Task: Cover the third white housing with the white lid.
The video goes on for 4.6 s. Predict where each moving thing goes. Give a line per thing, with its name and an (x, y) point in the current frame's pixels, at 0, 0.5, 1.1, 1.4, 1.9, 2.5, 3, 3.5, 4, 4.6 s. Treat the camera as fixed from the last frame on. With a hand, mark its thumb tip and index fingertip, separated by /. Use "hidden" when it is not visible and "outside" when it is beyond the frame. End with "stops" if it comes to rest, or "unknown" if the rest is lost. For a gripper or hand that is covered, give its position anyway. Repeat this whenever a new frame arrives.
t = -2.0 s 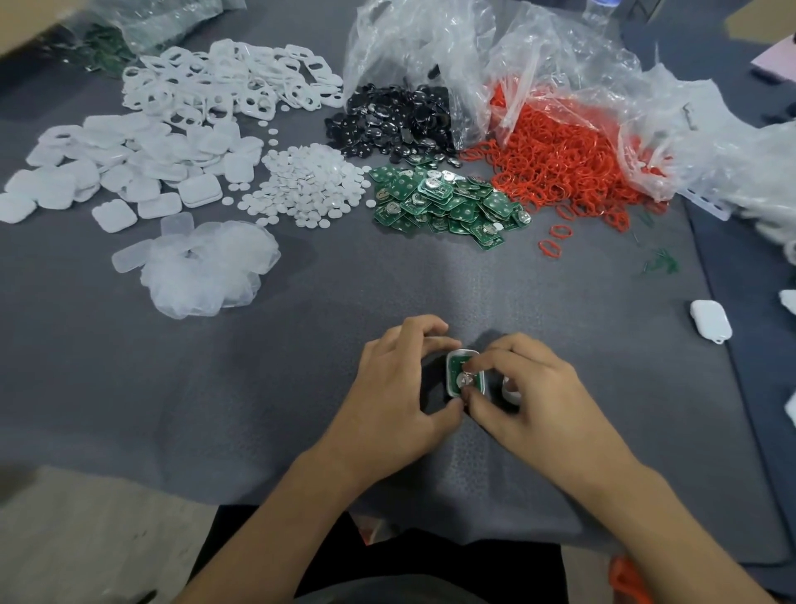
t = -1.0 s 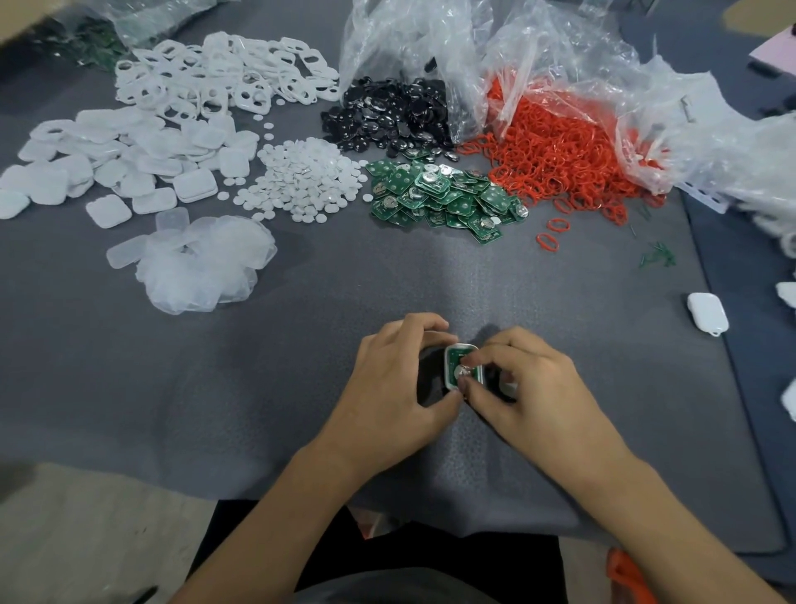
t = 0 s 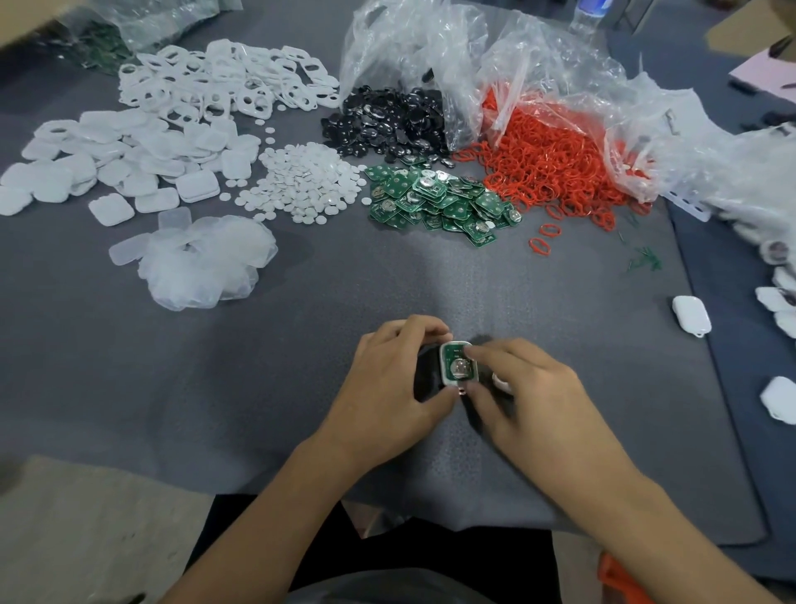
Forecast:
right hand: (474, 389)/(466, 360) (470, 380)/(465, 358) (461, 370)/(468, 365) (463, 380)/(471, 367) (460, 374)/(467, 362) (461, 375)/(466, 364) (463, 375)/(464, 365) (462, 378)/(463, 367) (469, 386)/(473, 372) (468, 384)/(469, 369)

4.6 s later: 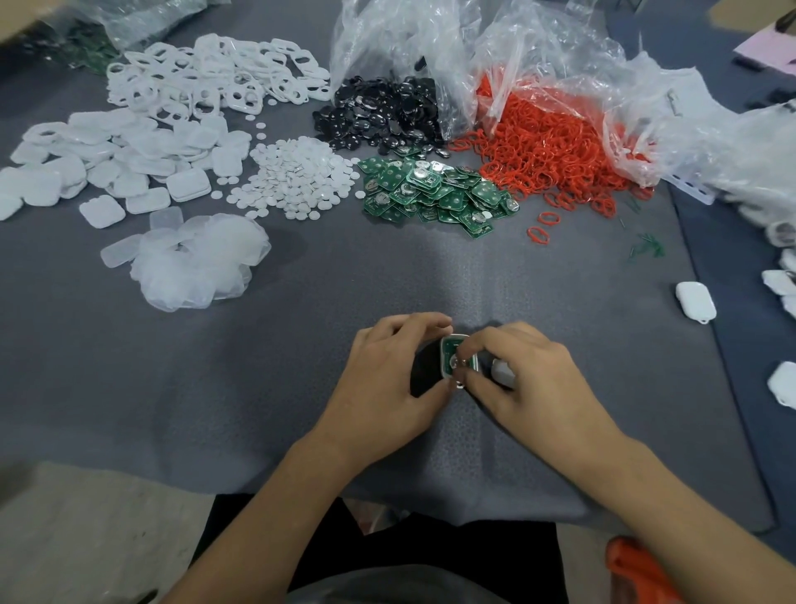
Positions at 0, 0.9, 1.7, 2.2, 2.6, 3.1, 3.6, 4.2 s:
white plastic housing: (459, 357) (458, 351) (457, 339) stops
green circuit board: (458, 356) (458, 350) (457, 338) stops
white plastic lid: (502, 372) (511, 365) (497, 341) (492, 345) stops
left hand: (455, 379)/(450, 323) (455, 370)/(454, 320) (452, 361)/(460, 332) (453, 359)/(459, 315) (453, 360)/(450, 304) stops
right hand: (466, 378)/(467, 363) (498, 389)/(508, 346) (488, 363)/(490, 322) (469, 354)/(465, 325) (459, 354)/(458, 339) stops

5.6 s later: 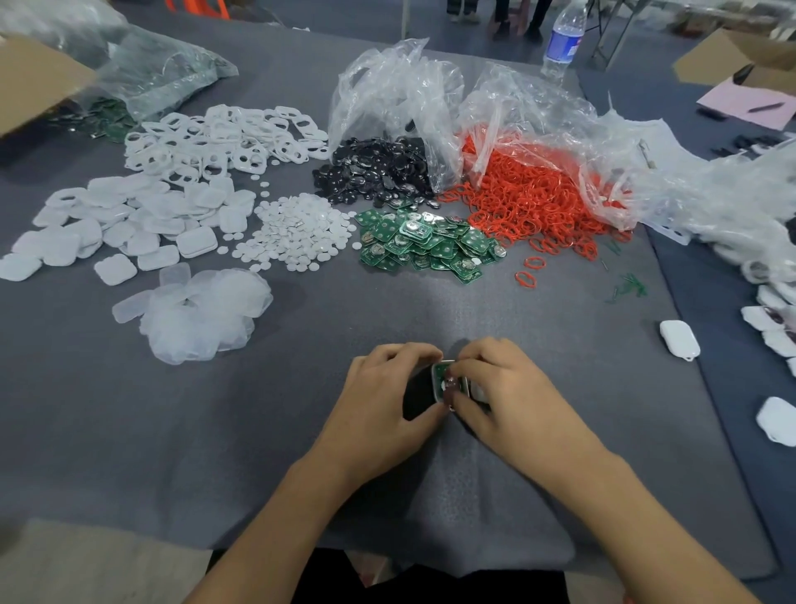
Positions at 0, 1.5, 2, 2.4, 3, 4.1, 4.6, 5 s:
white plastic lid: (479, 389) (486, 381) (485, 389) (456, 383) (449, 383) (446, 382) (449, 377) (457, 386)
left hand: (450, 400)/(443, 358) (450, 404)/(442, 356) (451, 404)/(443, 358) (452, 404)/(440, 351) (446, 404)/(437, 350) (435, 405)/(437, 361) (439, 400)/(442, 352) (457, 379)/(457, 360)
right hand: (454, 394)/(451, 385) (478, 399)/(477, 355) (480, 413)/(469, 371) (449, 407)/(444, 359) (443, 409)/(436, 362) (446, 404)/(437, 364) (444, 394)/(445, 358) (464, 380)/(453, 357)

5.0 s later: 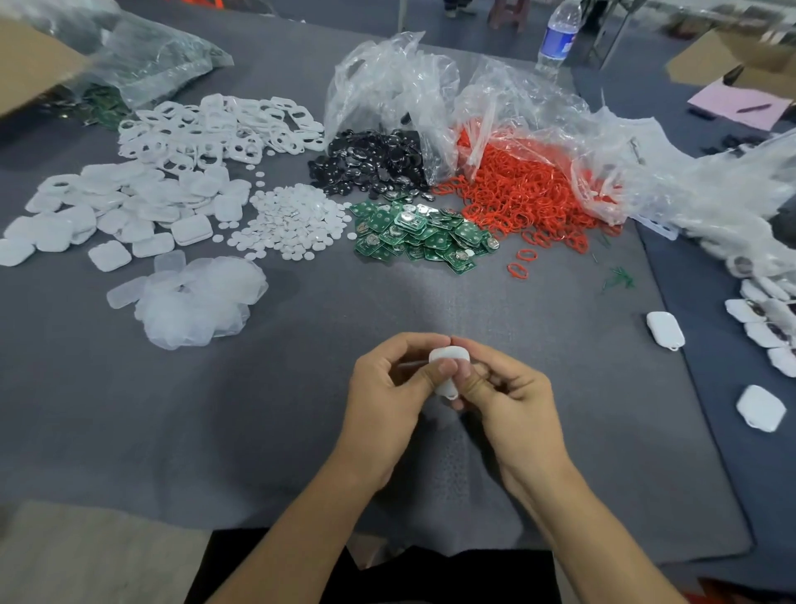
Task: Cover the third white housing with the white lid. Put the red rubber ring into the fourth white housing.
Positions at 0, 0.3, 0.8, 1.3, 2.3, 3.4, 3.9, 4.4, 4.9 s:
white plastic housing: (449, 372) (441, 374) (440, 367) (428, 383) (421, 373) (728, 380) (719, 380) (709, 380) (706, 331)
white plastic lid: (449, 370) (441, 372) (440, 365) (428, 382) (421, 371) (728, 379) (719, 379) (709, 379) (706, 330)
left hand: (449, 364)/(449, 346) (442, 357)/(441, 343) (416, 365)/(424, 355) (425, 376)/(432, 370) (429, 368)/(431, 361) (710, 395)/(693, 392) (546, 336)/(550, 336) (585, 369)/(591, 357) (696, 374)/(707, 379)
right hand: (455, 364)/(445, 343) (446, 364)/(438, 346) (448, 368)/(442, 347) (437, 379)/(429, 373) (437, 377)/(438, 373) (730, 380)/(729, 376) (560, 333)/(563, 323) (684, 393)/(688, 372) (707, 382)/(712, 361)

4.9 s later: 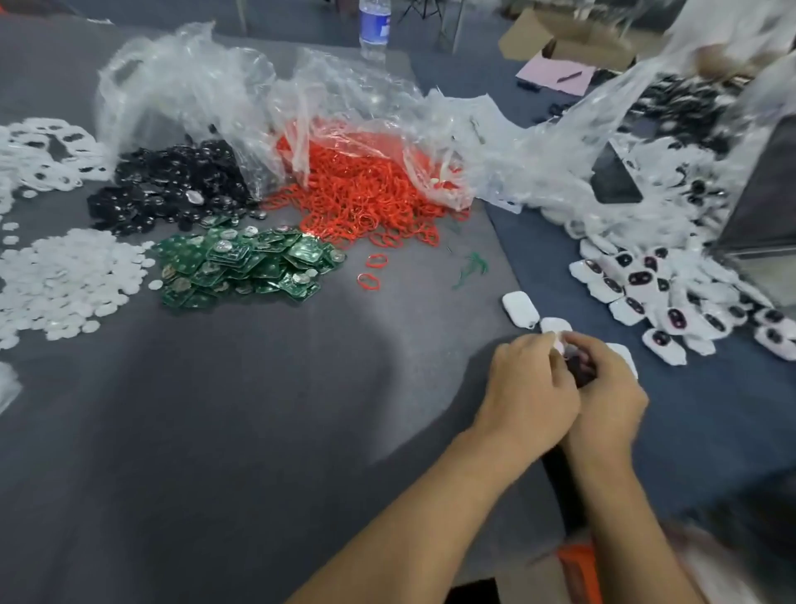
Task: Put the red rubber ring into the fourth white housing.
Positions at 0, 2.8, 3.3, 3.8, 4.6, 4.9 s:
red rubber ring: (368, 281) (368, 281) (368, 281) (368, 281) (358, 280) (313, 345)

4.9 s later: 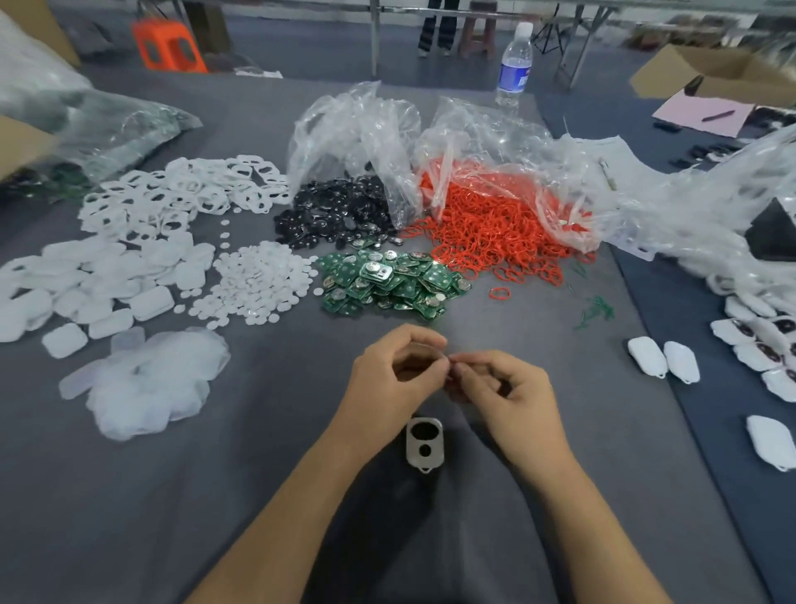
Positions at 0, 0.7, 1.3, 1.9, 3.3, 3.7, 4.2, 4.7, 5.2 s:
red rubber ring: (449, 364) (422, 392) (448, 403) (429, 435) (426, 434) (426, 434) (422, 435) (427, 435) (432, 434)
left hand: (444, 366)/(445, 346) (415, 399)/(413, 373) (415, 421)/(406, 360) (432, 471)/(405, 379) (432, 472)/(414, 427) (432, 472)/(414, 428) (434, 475)/(417, 425) (432, 474)/(418, 441) (436, 473)/(419, 433)
right hand: (459, 369)/(449, 364) (426, 400)/(419, 371) (445, 411)/(433, 384) (432, 451)/(418, 438) (430, 448)/(416, 437) (430, 448)/(418, 438) (426, 453)/(416, 435) (419, 456)/(423, 434) (431, 448)/(423, 432)

